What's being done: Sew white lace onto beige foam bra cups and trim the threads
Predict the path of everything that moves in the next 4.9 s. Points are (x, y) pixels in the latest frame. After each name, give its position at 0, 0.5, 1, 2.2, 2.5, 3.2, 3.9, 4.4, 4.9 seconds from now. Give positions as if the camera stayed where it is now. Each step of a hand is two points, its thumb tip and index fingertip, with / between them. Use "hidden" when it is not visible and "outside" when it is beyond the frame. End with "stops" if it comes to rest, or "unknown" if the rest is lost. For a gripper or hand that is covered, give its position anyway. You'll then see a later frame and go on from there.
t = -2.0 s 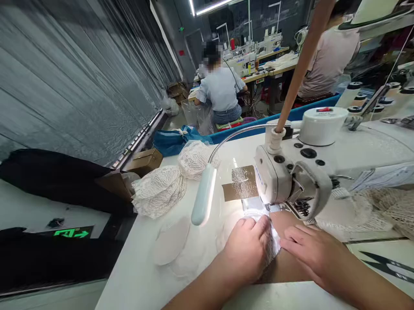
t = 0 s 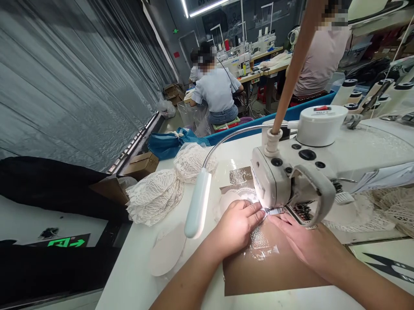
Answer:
beige foam bra cup with white lace: (239, 209) (239, 208) (255, 239) (255, 233) (256, 231) (248, 218) (246, 218) (247, 215) (248, 213)
left hand: (255, 224)/(268, 213) (253, 223)/(266, 210) (261, 233)/(260, 230) (266, 239)/(270, 227) (269, 239)/(272, 223) (262, 229)/(268, 215) (267, 242)/(271, 231) (268, 238)/(271, 222) (268, 238)/(266, 221)
right hand: (291, 225)/(269, 215) (290, 228)/(269, 218) (290, 223)/(274, 219) (292, 247)/(272, 247) (291, 232)/(270, 223) (289, 232)/(269, 223) (290, 231)/(268, 221) (294, 229)/(270, 217) (292, 228)/(270, 216)

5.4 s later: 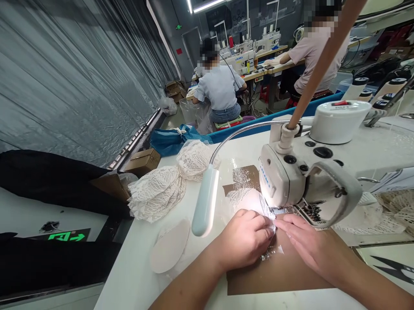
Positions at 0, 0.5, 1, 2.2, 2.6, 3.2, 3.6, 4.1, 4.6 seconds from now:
beige foam bra cup with white lace: (252, 211) (251, 208) (250, 206) (236, 197) (221, 195) stops
beige foam bra cup with white lace: (169, 247) (169, 247) (169, 247) (169, 247) (167, 267) (268, 251) (271, 251) (272, 250) (273, 254)
left hand: (273, 240)/(275, 235) (273, 237)/(276, 229) (271, 236)/(273, 229) (245, 219)/(242, 198) (166, 258)/(164, 256) (264, 234)/(267, 211) (266, 232)/(269, 219) (258, 223)/(254, 222) (277, 237)/(279, 225)

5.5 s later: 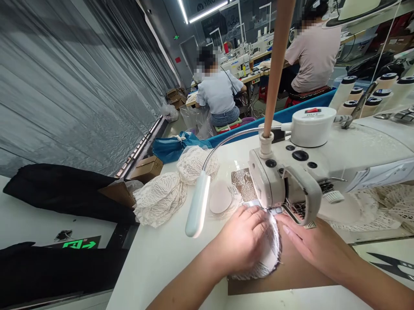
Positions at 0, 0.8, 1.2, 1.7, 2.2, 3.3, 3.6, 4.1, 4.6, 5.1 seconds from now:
beige foam bra cup with white lace: (260, 246) (258, 245) (256, 241) (256, 238) (256, 233) (250, 217) (250, 216) (249, 217) (249, 221) (249, 217)
left hand: (265, 244)/(270, 226) (272, 252)/(273, 230) (268, 242)/(267, 222) (269, 239)/(274, 222) (264, 234)/(272, 219) (262, 236)/(256, 235) (259, 233)/(258, 235) (258, 236)/(257, 238) (266, 243)/(273, 227) (266, 239)/(270, 220)
right hand: (292, 224)/(277, 215) (289, 231)/(274, 232) (291, 228)/(271, 219) (289, 226)/(271, 218) (290, 230)/(271, 219) (289, 230)/(271, 221) (291, 231)/(272, 223) (292, 232)/(270, 222) (302, 240)/(269, 225) (301, 229)/(273, 216)

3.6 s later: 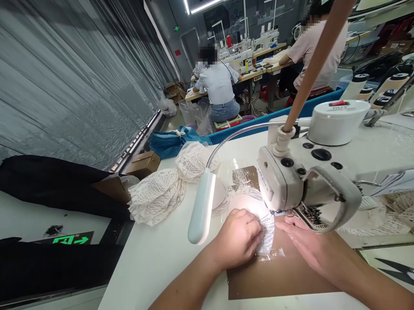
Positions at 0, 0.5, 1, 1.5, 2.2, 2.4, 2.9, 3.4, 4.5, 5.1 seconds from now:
beige foam bra cup with white lace: (252, 217) (252, 218) (252, 221) (251, 218) (251, 215) (251, 215) (251, 215) (250, 214) (242, 201) (245, 211)
left hand: (262, 234)/(261, 237) (261, 238)/(259, 240) (270, 245)/(277, 228) (270, 241)/(274, 221) (266, 244)/(274, 234) (266, 244)/(275, 235) (266, 242)/(276, 235) (268, 237)/(275, 223) (261, 227)/(273, 215) (268, 233)/(263, 215)
right hand: (296, 233)/(275, 224) (296, 234)/(273, 223) (307, 243)/(273, 226) (306, 232)/(276, 217) (309, 249)/(276, 241) (310, 249)/(277, 241) (303, 245)/(278, 236) (306, 249)/(280, 245) (302, 229)/(274, 214) (300, 234)/(277, 224)

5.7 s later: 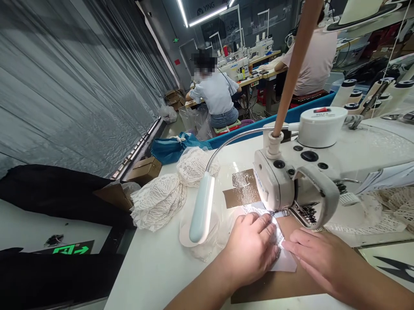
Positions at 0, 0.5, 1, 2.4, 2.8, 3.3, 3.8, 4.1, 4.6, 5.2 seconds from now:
beige foam bra cup with white lace: (259, 241) (259, 239) (258, 235) (239, 215) (233, 234) (264, 274) (270, 305) outside outside outside
black thread snips: (398, 269) (398, 269) (398, 269) (398, 269) hidden hidden hidden (302, 259) (291, 260) (302, 259)
left hand: (280, 247)/(279, 227) (278, 243)/(278, 227) (277, 243)/(280, 231) (261, 227)/(260, 210) (253, 240)/(261, 240) (267, 262)/(254, 216) (278, 270)/(274, 261) (282, 284)/(283, 270) (285, 286)/(273, 289) (254, 284)/(264, 256)
right hand: (301, 249)/(284, 251) (302, 247)/(283, 247) (302, 246)/(284, 243) (295, 238)/(273, 228) unknown

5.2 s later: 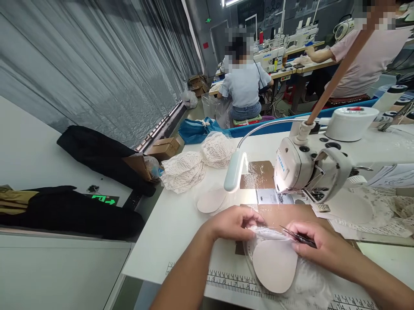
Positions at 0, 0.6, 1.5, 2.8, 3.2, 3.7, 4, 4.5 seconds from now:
beige foam bra cup with white lace: (212, 199) (212, 199) (212, 199) (244, 233) (242, 241) (250, 241) (255, 247) (257, 256)
beige foam bra cup with white lace: (275, 262) (284, 258) (283, 264) (321, 282) stops
black thread snips: (299, 237) (299, 234) (294, 238) (275, 225) (280, 219) (279, 225) (280, 225) (284, 228)
left hand: (258, 240)/(268, 226) (272, 244)/(264, 238) (287, 243)/(270, 250) (249, 205)/(247, 209) (257, 225)/(259, 212) (254, 213)/(254, 216) (271, 236)/(267, 222) (272, 235)/(272, 233)
right hand: (289, 239)/(297, 245) (283, 232)/(286, 242) (283, 239)/(279, 239) (265, 229)/(263, 221) (270, 219)/(269, 225) (267, 228)/(273, 239) (269, 225)/(277, 240) (276, 227)/(269, 228)

